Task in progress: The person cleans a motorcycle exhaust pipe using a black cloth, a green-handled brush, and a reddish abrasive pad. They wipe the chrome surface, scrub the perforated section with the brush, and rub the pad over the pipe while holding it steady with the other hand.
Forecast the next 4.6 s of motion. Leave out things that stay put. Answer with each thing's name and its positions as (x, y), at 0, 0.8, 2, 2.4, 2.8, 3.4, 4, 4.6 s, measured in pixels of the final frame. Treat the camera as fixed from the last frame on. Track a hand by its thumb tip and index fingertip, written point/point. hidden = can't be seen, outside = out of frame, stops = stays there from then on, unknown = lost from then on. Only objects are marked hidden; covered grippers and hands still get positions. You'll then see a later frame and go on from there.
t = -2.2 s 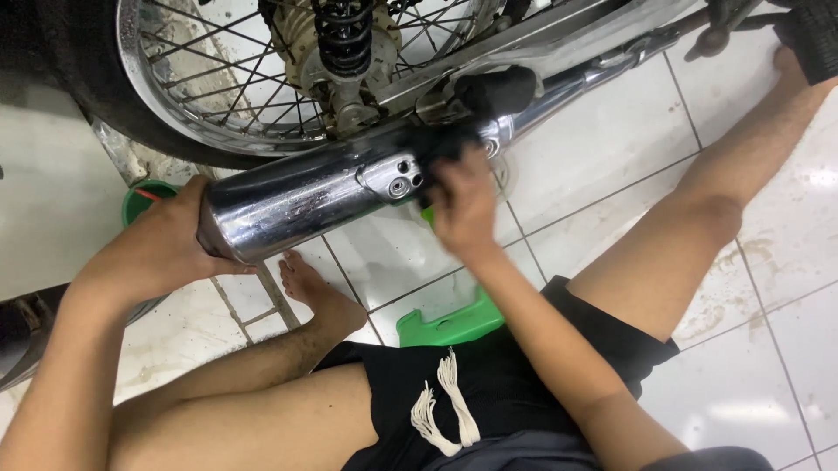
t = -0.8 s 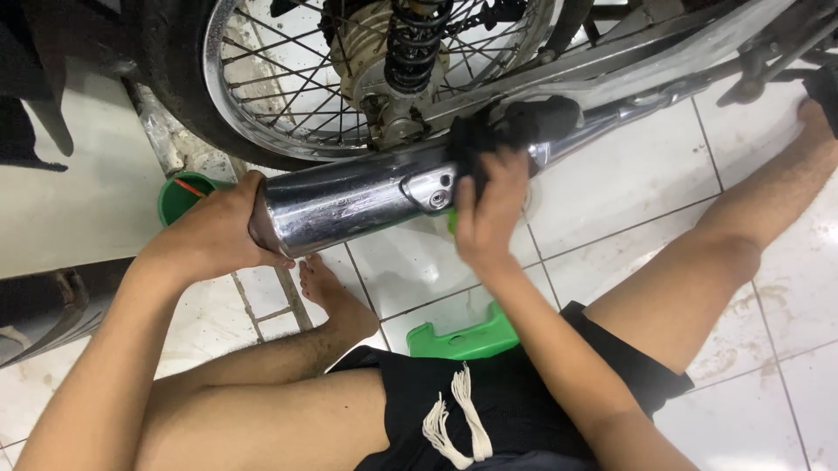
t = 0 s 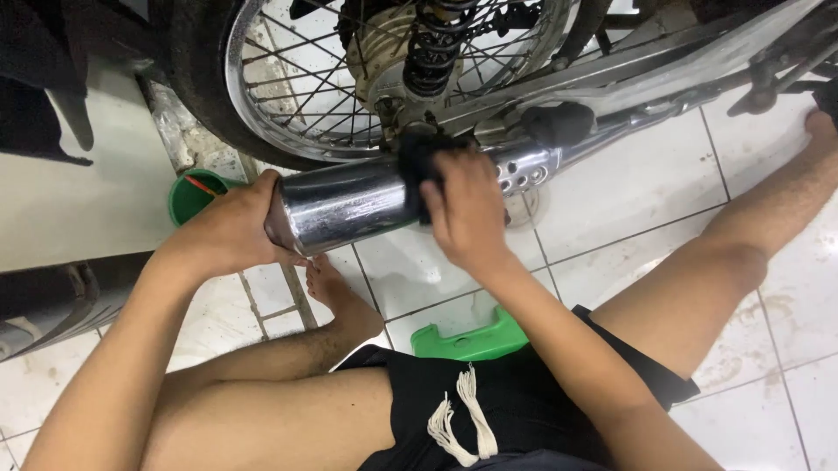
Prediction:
black cloth: (429, 165) (397, 211) (339, 190) (352, 185) (348, 189) (346, 218) (374, 205) (375, 204)
right hand: (423, 189)/(432, 161) (392, 246)/(388, 223) (345, 228)/(333, 191) (344, 230)/(339, 192) (337, 232)/(330, 193) (355, 265)/(328, 237) (370, 248)/(364, 211) (368, 241)/(356, 214)

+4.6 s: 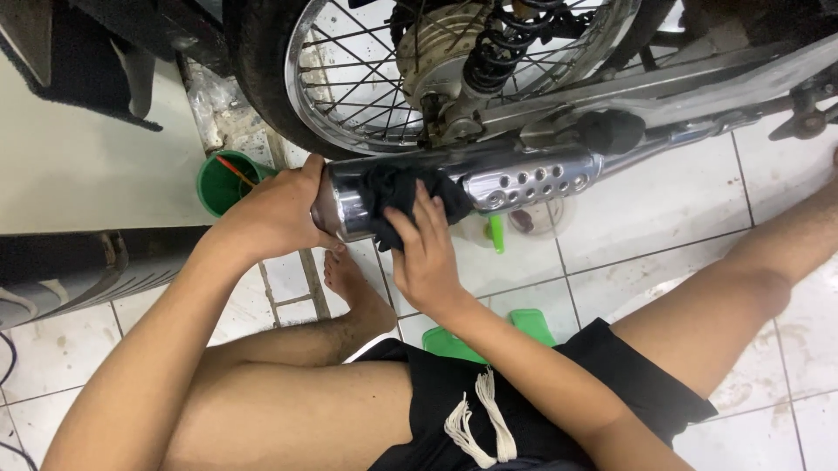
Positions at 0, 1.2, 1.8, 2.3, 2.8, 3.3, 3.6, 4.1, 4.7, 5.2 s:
black cloth: (411, 199) (506, 218) (483, 181) (491, 180) (503, 184) (498, 188) (546, 177) (531, 189) (528, 192) (540, 172)
right hand: (401, 236)/(392, 208) (518, 252)/(529, 232) (460, 215)/(460, 190) (474, 203)/(477, 195) (478, 208)/(492, 220) (476, 220)/(465, 204) (519, 215)/(518, 184) (504, 226)/(497, 200) (510, 225)/(512, 196) (532, 206)/(529, 166)

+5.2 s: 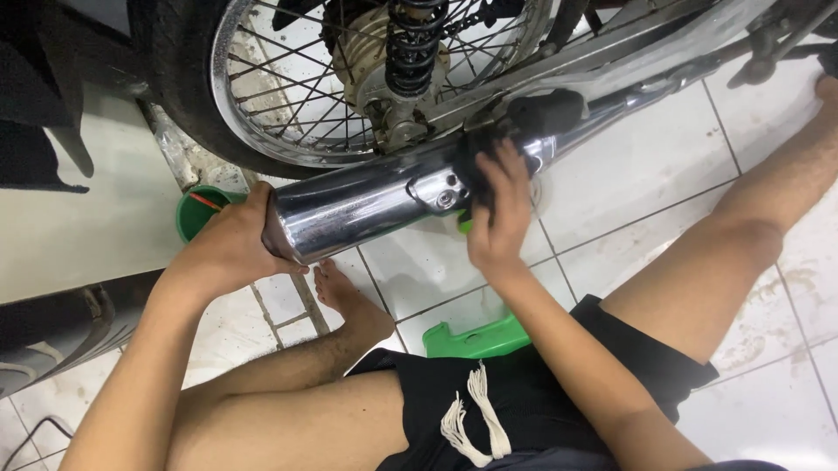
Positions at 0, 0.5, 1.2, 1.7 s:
black cloth: (490, 162) (447, 166) (379, 228) (423, 229)
right hand: (487, 198)/(478, 159) (451, 189)/(431, 154) (377, 273)/(349, 258) (441, 240)/(417, 234)

